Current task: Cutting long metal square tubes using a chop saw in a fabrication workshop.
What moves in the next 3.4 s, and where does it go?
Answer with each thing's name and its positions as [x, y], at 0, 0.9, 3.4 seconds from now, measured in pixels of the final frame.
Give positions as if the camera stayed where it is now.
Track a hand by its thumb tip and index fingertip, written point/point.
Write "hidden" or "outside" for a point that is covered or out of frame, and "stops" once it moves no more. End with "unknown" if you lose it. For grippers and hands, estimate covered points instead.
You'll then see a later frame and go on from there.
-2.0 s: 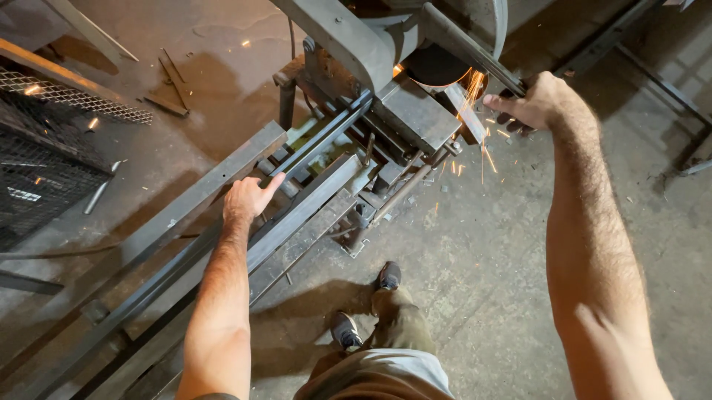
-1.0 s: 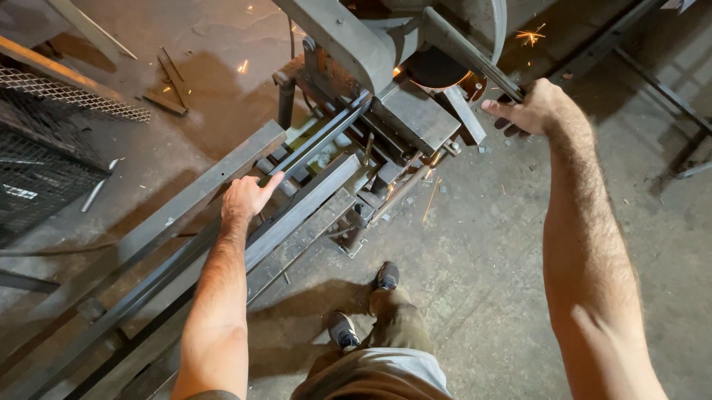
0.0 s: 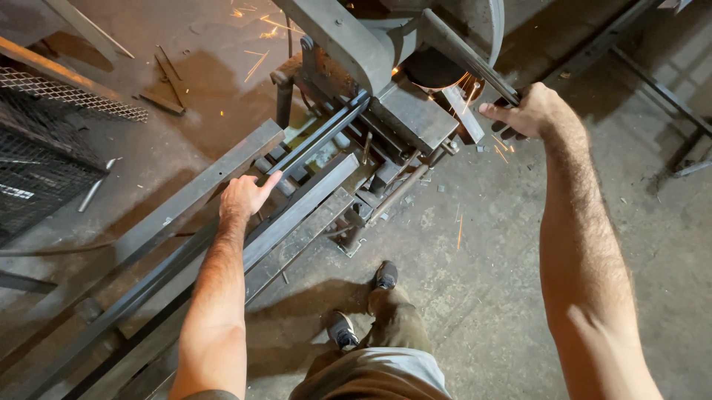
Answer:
chop saw head with handle: [428, 42] [427, 44] [252, 6]
long square steel tube: [202, 244] [203, 247] [192, 271]
left hand: [280, 176]/[255, 178] [281, 176]/[256, 180] [181, 297]/[143, 286]
right hand: [479, 113]/[506, 127] [478, 115]/[504, 126] [246, 134]/[241, 81]

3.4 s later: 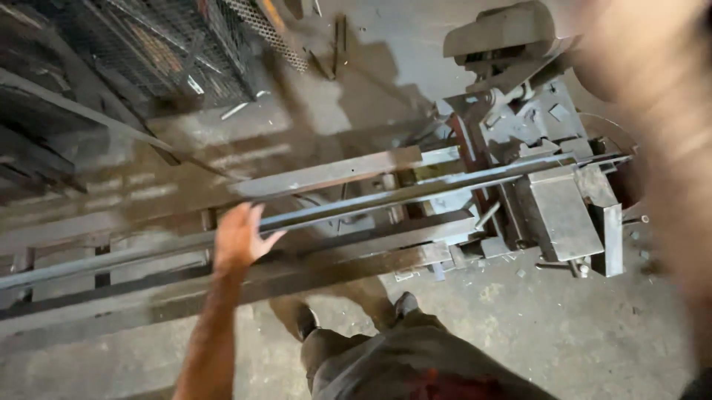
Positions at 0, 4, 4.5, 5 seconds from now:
long square steel tube: [300, 218] outside outside hidden
right hand: [446, 143]/[466, 94] outside [334, 349]/[334, 334] [445, 389]/[451, 374]

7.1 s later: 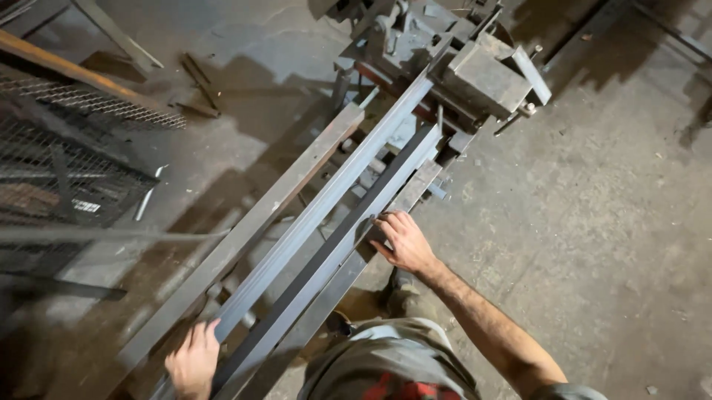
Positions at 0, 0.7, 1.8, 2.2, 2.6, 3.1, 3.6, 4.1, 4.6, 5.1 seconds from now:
chop saw head with handle: [356, 9] [356, 9] [356, 9] [356, 9] [356, 9] [356, 9] [356, 9] [356, 9] outside outside
long square steel tube: [295, 239] [291, 254] [308, 248] [306, 234] [306, 239] [304, 237] [308, 227] [318, 201] [321, 190] [313, 191]
left hand: [215, 322]/[208, 329] [224, 322]/[214, 329] [232, 337]/[222, 351] [245, 311]/[237, 316] [253, 297]/[238, 301] [236, 309]/[224, 318] [245, 281]/[231, 294] [338, 180]/[320, 168] [334, 186]/[310, 184] [325, 185]/[298, 184]
right hand: [374, 243]/[375, 221] [340, 229]/[328, 196] [329, 222]/[330, 221] [345, 197]/[346, 196] [352, 174]/[352, 170] [368, 214]/[371, 204] [369, 211]/[365, 187] [453, 67]/[467, 40] outside outside

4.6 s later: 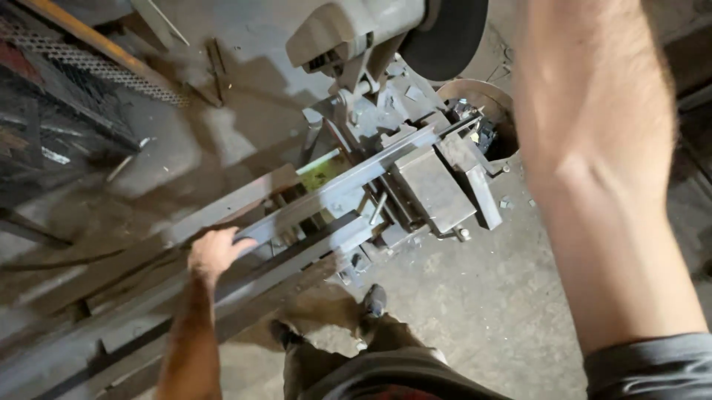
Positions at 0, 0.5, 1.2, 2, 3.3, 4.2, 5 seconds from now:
chop saw head with handle: [406, 28] [426, 50] [440, 100] [449, 94] [442, 89] [446, 91] [447, 94]
long square steel tube: [245, 239] [238, 237] [219, 232] [221, 231] [214, 230] stops
left hand: [256, 242]/[237, 229] [247, 237]/[227, 224] [260, 225]/[238, 207] [263, 230]/[244, 207] [270, 218]/[251, 198] [270, 217]/[251, 195] [270, 217]/[254, 200]
right hand: [535, 16]/outside [624, 23]/[619, 25] [600, 191]/[589, 168] [511, 177]/[559, 145] [512, 180]/[553, 147] [509, 188]/[545, 157] [509, 193]/[543, 159]

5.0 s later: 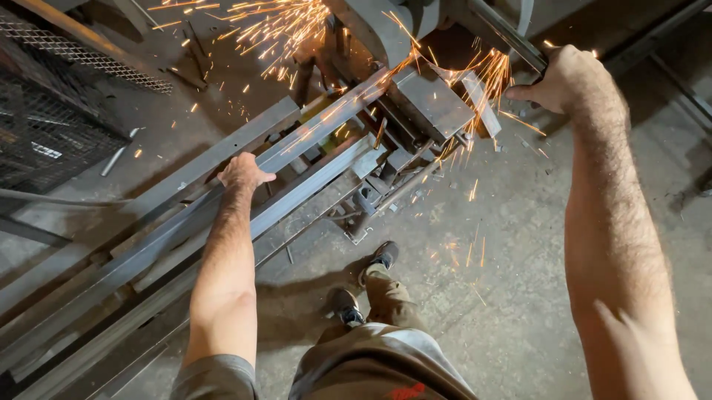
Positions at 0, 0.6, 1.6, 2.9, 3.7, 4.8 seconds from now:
chop saw head with handle: [436, 22] [435, 26] [439, 26] [449, 9] stops
right hand: [511, 103]/[539, 65] [507, 106]/[537, 76] [504, 111]/[530, 81] [501, 125]/[532, 92] stops

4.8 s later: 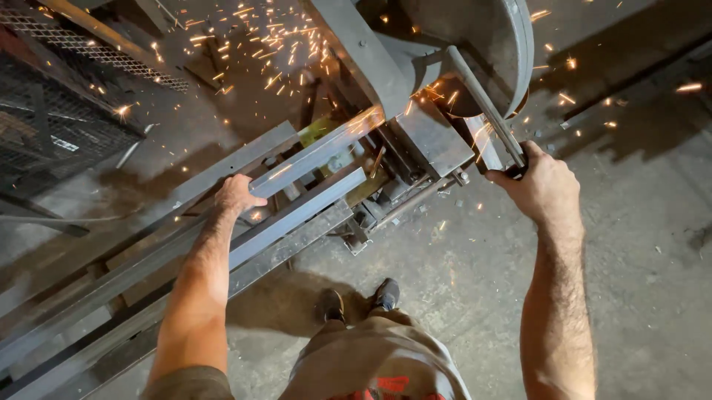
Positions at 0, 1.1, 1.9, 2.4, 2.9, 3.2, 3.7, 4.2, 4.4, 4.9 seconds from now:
chop saw head with handle: [436, 61] [443, 56] [441, 59] [436, 58] [431, 45] [384, 35] outside stops
long square steel tube: [222, 213] [230, 208] [231, 210] [232, 212] [234, 204] [232, 211] [162, 282] [202, 263] [200, 248] [143, 338]
left hand: [266, 206]/[255, 184] [274, 204]/[265, 186] [274, 202]/[261, 180] [273, 202]/[260, 185] [270, 201]/[256, 179] [264, 215]/[251, 183] [190, 321]/[165, 317] [83, 347]/[63, 331] [70, 324]/[51, 316] outside
right hand: [486, 177]/[518, 149] [489, 166]/[518, 153] [486, 166]/[516, 150] [490, 149]/[520, 140] [499, 62]/[533, 52] [458, 46]/[492, 23] [202, 173]/[204, 133] [210, 273]/[206, 244] [213, 260]/[218, 237] [238, 304]/[234, 278]

